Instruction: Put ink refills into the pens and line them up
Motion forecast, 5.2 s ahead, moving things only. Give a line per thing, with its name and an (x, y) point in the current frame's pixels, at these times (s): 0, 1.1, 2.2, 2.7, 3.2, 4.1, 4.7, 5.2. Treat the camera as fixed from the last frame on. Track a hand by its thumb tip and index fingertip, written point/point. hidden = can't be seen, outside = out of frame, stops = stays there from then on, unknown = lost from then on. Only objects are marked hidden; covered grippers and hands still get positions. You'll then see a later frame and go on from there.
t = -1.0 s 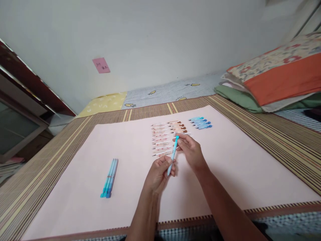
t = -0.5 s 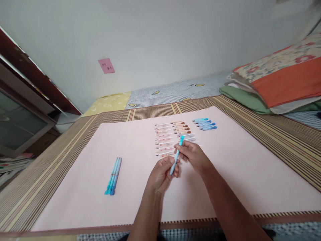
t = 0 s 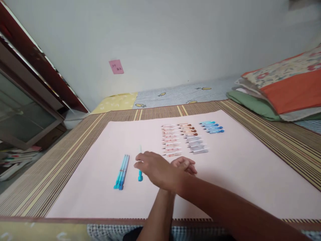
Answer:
turquoise pen: hidden (126, 178) (126, 176) (126, 175) (126, 171) stops
left hand: (188, 160)/(191, 162) (187, 160)/(192, 163) (187, 159)/(190, 163) (186, 159)/(190, 163) (192, 161)/(194, 166) (190, 160)/(193, 165) (193, 166)/(195, 168) (195, 164)/(194, 169)

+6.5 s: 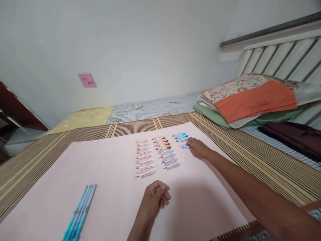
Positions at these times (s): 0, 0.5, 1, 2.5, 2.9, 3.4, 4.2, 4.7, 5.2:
blue pen top half with a dark blue end: (188, 146) (191, 148) (194, 146) (184, 168) (175, 173) (162, 180) (173, 186) (180, 191) (180, 191)
pale blue pen lower barrel: hidden hidden hidden (181, 166) (150, 192) (153, 193) (153, 190) (144, 186) (140, 198)
thin white ink refill: hidden (186, 149) (189, 151) hidden hidden (150, 190) stops
left hand: (167, 183)/(169, 190) (167, 184)/(169, 190) (167, 183)/(169, 190) (157, 176)/(158, 182) (139, 174)/(140, 175) (137, 183)/(138, 186) (146, 199)/(147, 196) (142, 192)/(141, 196) (137, 201)/(138, 197)
right hand: (190, 147)/(187, 147) (191, 151)/(191, 150) (194, 147)/(196, 150) (187, 170)/(187, 175) (160, 188)/(157, 190) (163, 180)/(159, 180) (164, 182)/(158, 180) (161, 183)/(156, 184) (159, 189)/(156, 194)

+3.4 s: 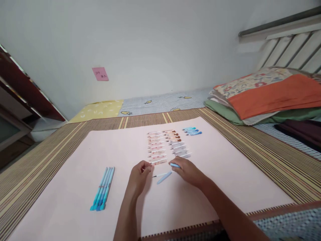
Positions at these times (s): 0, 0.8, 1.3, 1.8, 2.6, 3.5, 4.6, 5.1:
blue pen top half with a dark blue end: (175, 165) (184, 171) (190, 175) stops
pale blue pen lower barrel: (164, 178) (164, 176) (156, 171) (154, 180) (156, 174) (144, 185) (142, 177) (143, 177)
left hand: (151, 167)/(151, 170) (157, 182)/(159, 180) (154, 175)/(154, 179) (150, 182)/(152, 180) (151, 174)/(149, 175) (148, 173)/(144, 177) (153, 172)/(151, 173) (154, 172)/(152, 172)
right hand: (174, 167)/(170, 167) (174, 170)/(169, 167) (172, 170)/(167, 171) (170, 174)/(168, 178) (171, 179)/(169, 183) (167, 171)/(165, 170) (172, 167)/(167, 171) (165, 171)/(163, 174)

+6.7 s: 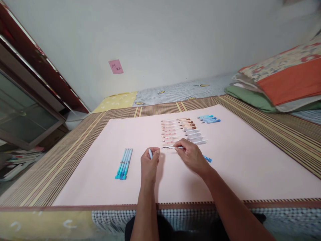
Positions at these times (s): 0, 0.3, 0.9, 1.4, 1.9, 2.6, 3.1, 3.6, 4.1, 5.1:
blue pen top half with a dark blue end: (206, 158) (206, 158) (206, 158) (206, 158) (206, 158) (206, 158) (206, 158) (206, 158) (196, 156) (183, 154)
pale blue pen lower barrel: (150, 154) (152, 155) (149, 154) (153, 160) (147, 152) (150, 152) (166, 153) (180, 172) (174, 166) (164, 156)
thin white ink refill: (173, 147) (172, 149) (168, 154) (167, 151) (165, 151) (166, 152) (177, 150) (184, 156) (177, 153) (166, 149)
left hand: (160, 149)/(159, 150) (161, 149)/(160, 151) (159, 148)/(158, 150) (151, 148)/(153, 150) (141, 150)/(143, 150) (143, 149)/(144, 150) (162, 151)/(158, 157) (185, 165)/(186, 165) (170, 152)/(173, 159) (174, 151)/(169, 158)
right hand: (177, 148)/(174, 150) (176, 149)/(172, 151) (168, 154)/(166, 153) (169, 152)/(167, 151) (170, 154)/(167, 152) (170, 153)/(167, 152) (179, 150)/(176, 152) (173, 150)/(169, 150) (184, 142)/(181, 142) (183, 157)/(185, 158)

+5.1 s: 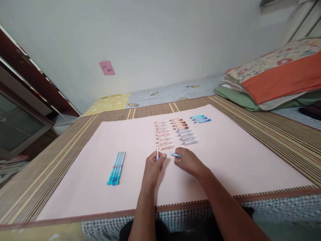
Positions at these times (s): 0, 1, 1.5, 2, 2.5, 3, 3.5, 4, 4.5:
blue pen top half with a dark blue end: (176, 155) (167, 150) (167, 154) (169, 150) (175, 145) (171, 149) (172, 150) (172, 150) (169, 145)
pale blue pen lower barrel: (157, 158) (149, 155) (154, 157) (158, 158) (162, 159) (165, 159) (165, 169) (166, 170) (165, 164)
thin white ink refill: (157, 151) (147, 150) (153, 151) (159, 151) (164, 152) hidden hidden hidden hidden
left hand: (167, 153)/(162, 160) (159, 151)/(158, 152) unknown
right hand: (177, 158)/(178, 159) (167, 150)/(166, 156) (163, 154)/(158, 153) (168, 149)/(168, 148) (172, 147)/(172, 145) (168, 149)/(167, 150) (170, 150)/(167, 151) (170, 152)/(167, 152) (166, 152)/(164, 152)

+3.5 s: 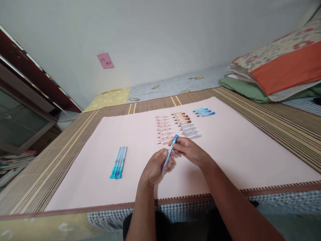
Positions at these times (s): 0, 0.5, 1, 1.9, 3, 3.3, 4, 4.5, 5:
blue pen top half with a dark blue end: (173, 144) (173, 144) (170, 139) (165, 137) (169, 138) (169, 139) (167, 138) (176, 138) (176, 142)
pale blue pen lower barrel: (166, 163) (168, 165) (166, 158) (168, 154) (170, 159) (169, 159) (169, 158) (158, 146) (156, 146)
left hand: (170, 149)/(174, 155) (171, 150)/(174, 156) (171, 151)/(166, 145) (173, 150)/(165, 141) (175, 152)/(163, 139) (176, 153)/(164, 139) (175, 151)/(163, 139) (162, 146)/(160, 144) (158, 145)/(157, 147)
right hand: (172, 144)/(169, 145) (171, 146)/(168, 147) (167, 146)/(165, 147) (167, 141)/(168, 143) (165, 146)/(165, 148) (166, 146)/(170, 151) (164, 147)/(167, 151) (176, 134)/(172, 137) (177, 133)/(175, 140)

